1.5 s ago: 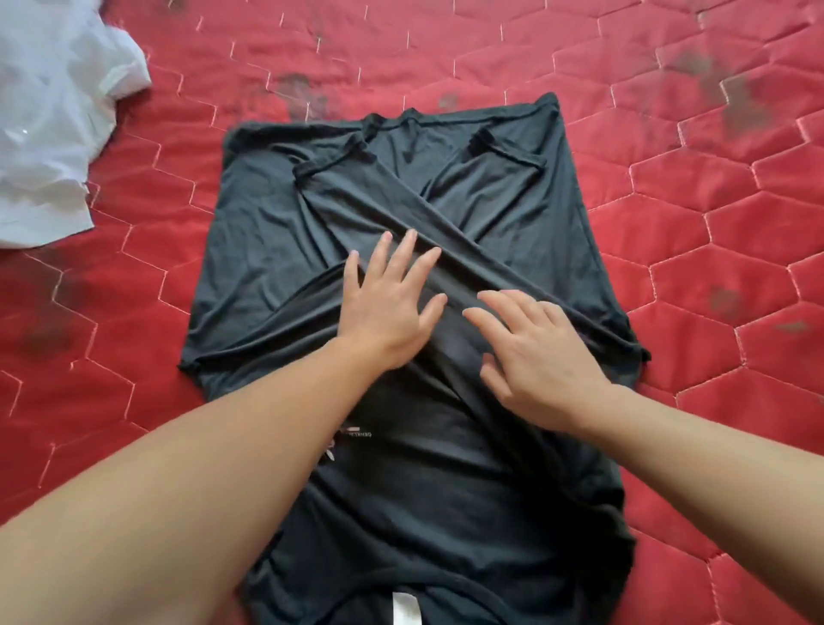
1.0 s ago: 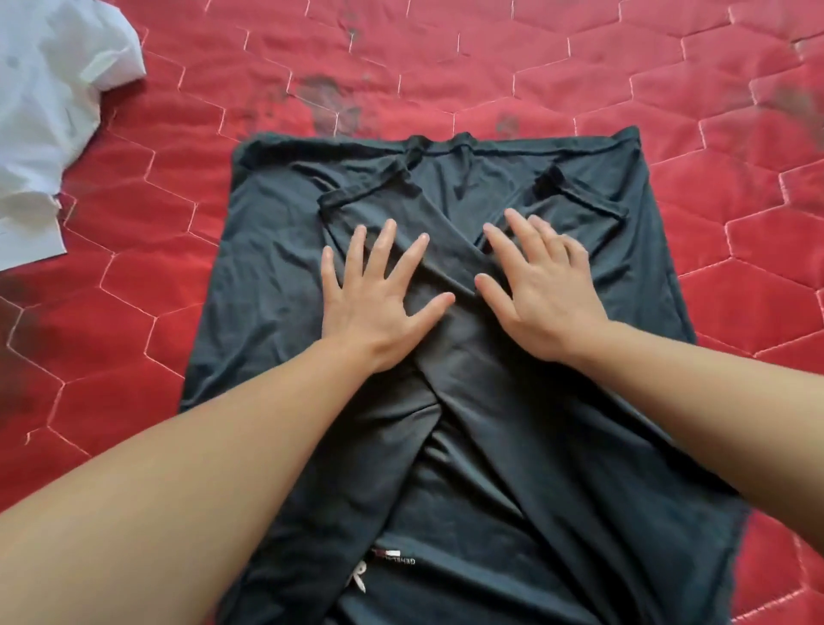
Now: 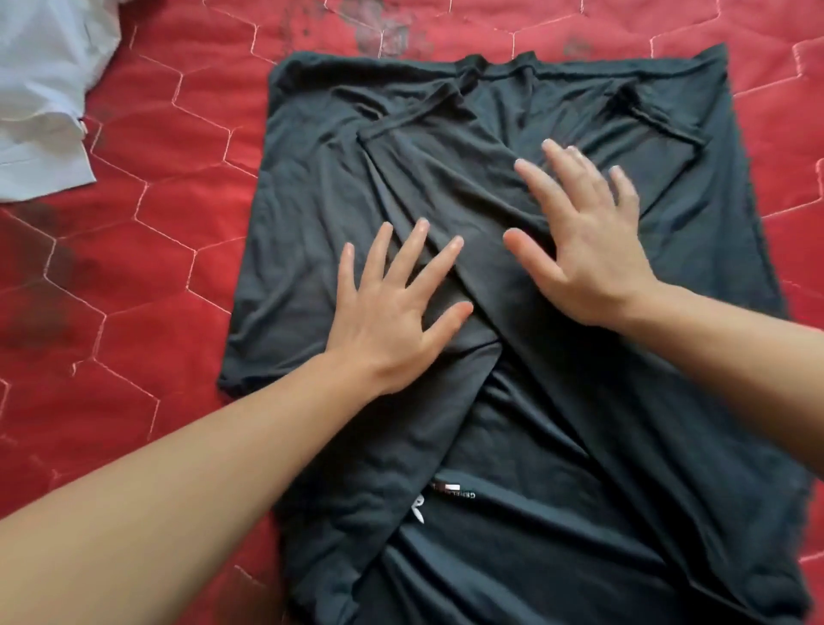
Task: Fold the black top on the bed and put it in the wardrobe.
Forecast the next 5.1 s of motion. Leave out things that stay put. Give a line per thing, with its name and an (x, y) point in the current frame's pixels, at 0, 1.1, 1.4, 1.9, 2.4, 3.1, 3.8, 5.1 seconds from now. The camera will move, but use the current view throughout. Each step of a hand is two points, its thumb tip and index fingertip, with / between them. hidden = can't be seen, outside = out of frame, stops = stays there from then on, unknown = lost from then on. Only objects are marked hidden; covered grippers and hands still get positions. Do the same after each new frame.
black long-sleeved top: (509, 335) (516, 368) (519, 383) (513, 343) (511, 307) (512, 289) (471, 283) (507, 287)
left hand: (463, 305)/(457, 239) outside outside (361, 544)/(362, 554) (327, 390)/(397, 417) (343, 292)/(347, 306) (522, 438)/(520, 398) (393, 523)/(435, 444)
right hand: (509, 233)/(523, 168) outside outside outside/(760, 606) (674, 376)/(656, 392) (648, 285)/(644, 304) (732, 387)/(758, 412) (682, 380)/(712, 330)

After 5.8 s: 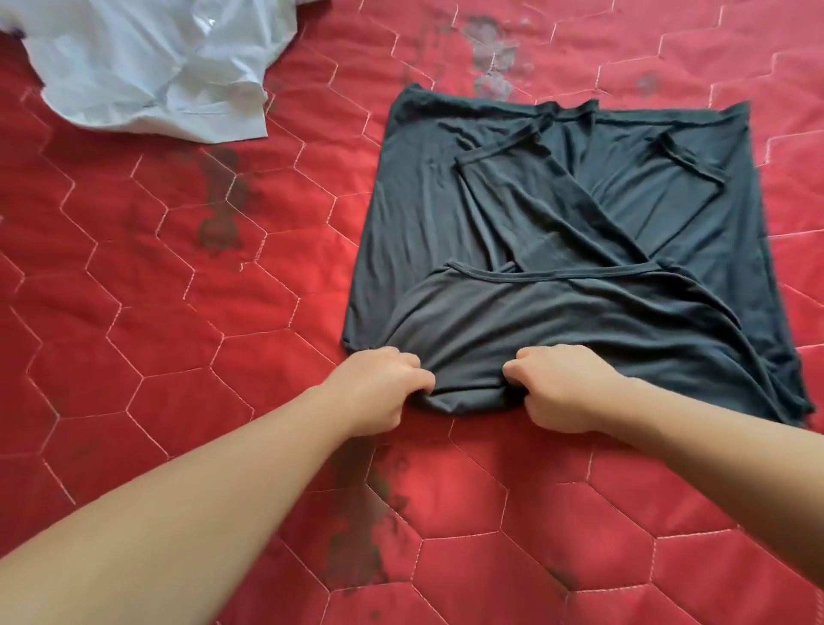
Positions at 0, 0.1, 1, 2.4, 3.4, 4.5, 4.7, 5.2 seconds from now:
black long-sleeved top: (566, 264) (563, 269) (551, 271) (570, 317) (561, 308) (561, 308) (561, 308) (578, 306)
left hand: (397, 395)/(425, 393) (421, 408)/(425, 396) (505, 165)/(504, 115) (416, 266)/(424, 258) (450, 219)/(432, 177) (563, 320)/(566, 271) (615, 308)/(625, 256) (651, 298)/(656, 240)
right hand: (531, 393)/(521, 389) (522, 397)/(525, 392) (565, 160)/(582, 117) (687, 265)/(668, 256) (512, 239)/(532, 194) (625, 328)/(637, 283) (657, 291)/(674, 246) (729, 249)/(734, 212)

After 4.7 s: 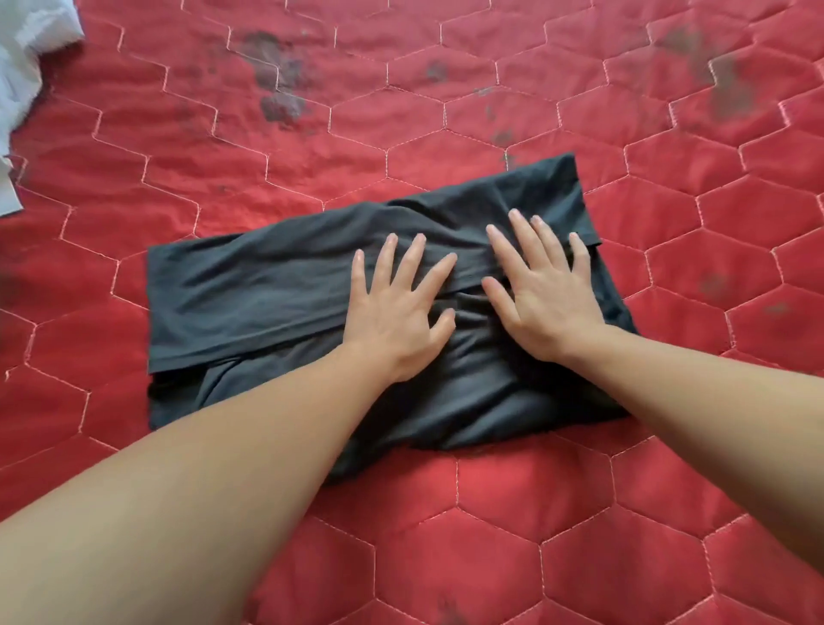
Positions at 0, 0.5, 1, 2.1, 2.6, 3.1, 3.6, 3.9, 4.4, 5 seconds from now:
black long-sleeved top: (393, 322) (417, 314) (427, 303) (393, 296) (335, 326) (245, 344) (248, 350) (244, 350) (259, 363) (262, 384)
left hand: (452, 306)/(449, 249) (488, 285)/(480, 225) (537, 287)/(541, 234) (488, 232)/(507, 248) (353, 224)/(398, 238) (163, 298)/(188, 282) (148, 306)/(153, 294) (169, 354)/(149, 350) (240, 450)/(241, 446) (227, 479)/(234, 477)
right hand: (487, 278)/(494, 228) (550, 218)/(548, 180) (556, 208)/(581, 221) (543, 356)/(558, 294) (408, 380)/(411, 308) (204, 437)/(200, 364) (137, 528)/(124, 450) (249, 437)/(241, 397) (357, 415)/(369, 403) (383, 436)/(390, 441)

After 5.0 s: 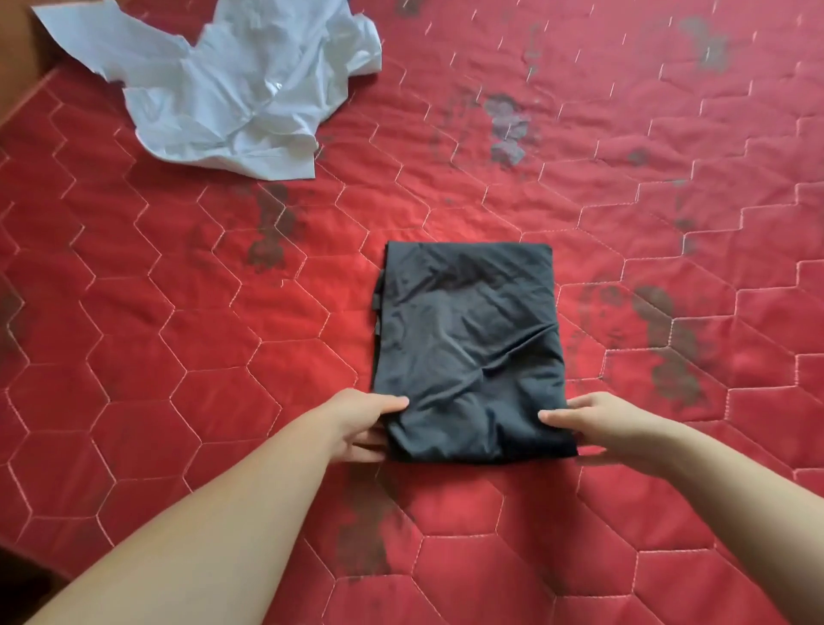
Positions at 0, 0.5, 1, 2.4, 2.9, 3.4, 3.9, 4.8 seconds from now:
black long-sleeved top: (471, 350) (468, 296) (470, 284) (472, 276) (469, 238) hidden hidden hidden
left hand: (412, 408)/(409, 409) (388, 307)/(395, 317) (420, 257)/(395, 266) (429, 241)/(390, 268) (390, 190)/(396, 232) unknown
right hand: (536, 420)/(535, 427) (548, 315)/(553, 319) (530, 269)/(547, 276) (523, 247)/(539, 273) (559, 192)/(538, 217) unknown

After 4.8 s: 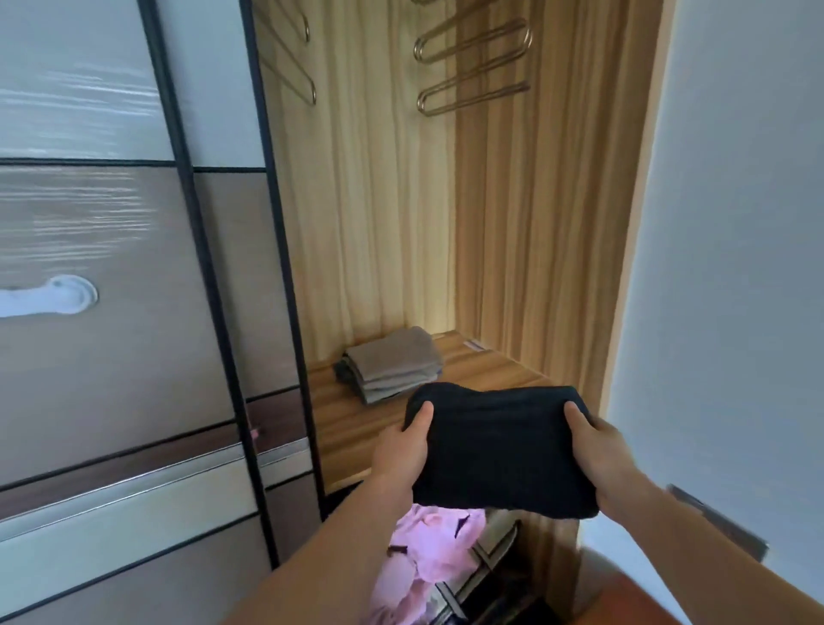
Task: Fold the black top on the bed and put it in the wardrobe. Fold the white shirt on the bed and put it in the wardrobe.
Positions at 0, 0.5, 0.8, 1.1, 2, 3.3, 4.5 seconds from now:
black long-sleeved top: (500, 450) (427, 372) (408, 329) (394, 340) (396, 337) hidden hidden
left hand: (429, 400)/(423, 427) (376, 352)/(379, 374) (363, 315)/(357, 338) (358, 330)/(355, 344) (375, 326)/(354, 318) outside unknown
right hand: (570, 400)/(563, 411) (463, 330)/(463, 341) (436, 297)/(434, 310) (413, 314)/(414, 321) (412, 318)/(420, 319) outside unknown

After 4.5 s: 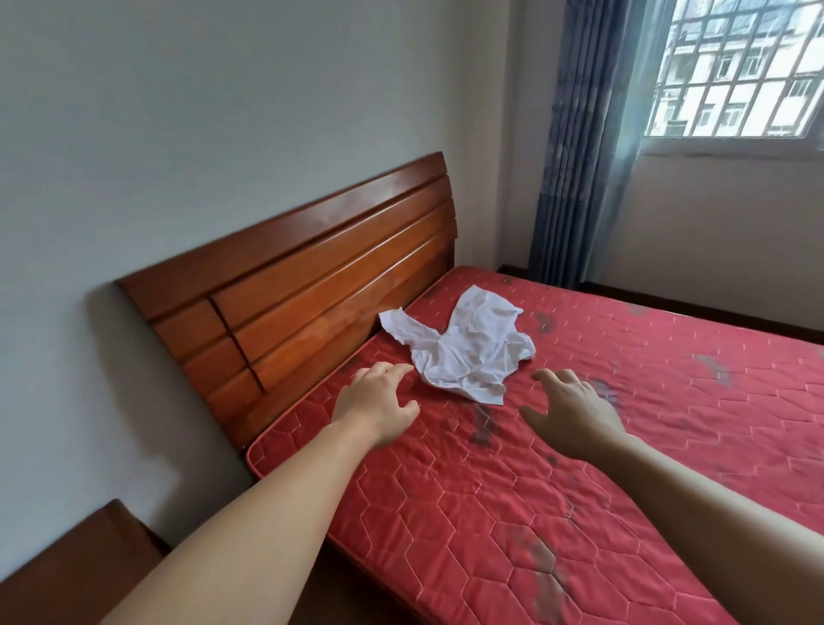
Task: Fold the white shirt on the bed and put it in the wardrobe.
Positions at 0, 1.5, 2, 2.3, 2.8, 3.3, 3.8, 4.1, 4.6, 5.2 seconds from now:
white button-up shirt: (470, 345) (462, 337) (459, 355) (464, 354) (552, 304) (655, 332) (733, 228) (701, 293) (614, 451) (609, 462)
left hand: (417, 398)/(411, 361) (446, 384)/(448, 380) (451, 396)/(446, 400) (446, 388)/(458, 387) (522, 249)/(530, 256) (637, 272)/(618, 275) (681, 147)/(697, 145) (641, 293)/(651, 294) (556, 499)/(562, 496) (593, 461)/(593, 440)
right hand: (512, 404)/(531, 377) (477, 392)/(478, 390) (475, 400)/(473, 402) (484, 403)/(490, 400) (632, 273)/(631, 274) (779, 330)/(784, 329) outside (797, 338)/(777, 328) (647, 567)/(640, 548) (641, 485)/(649, 474)

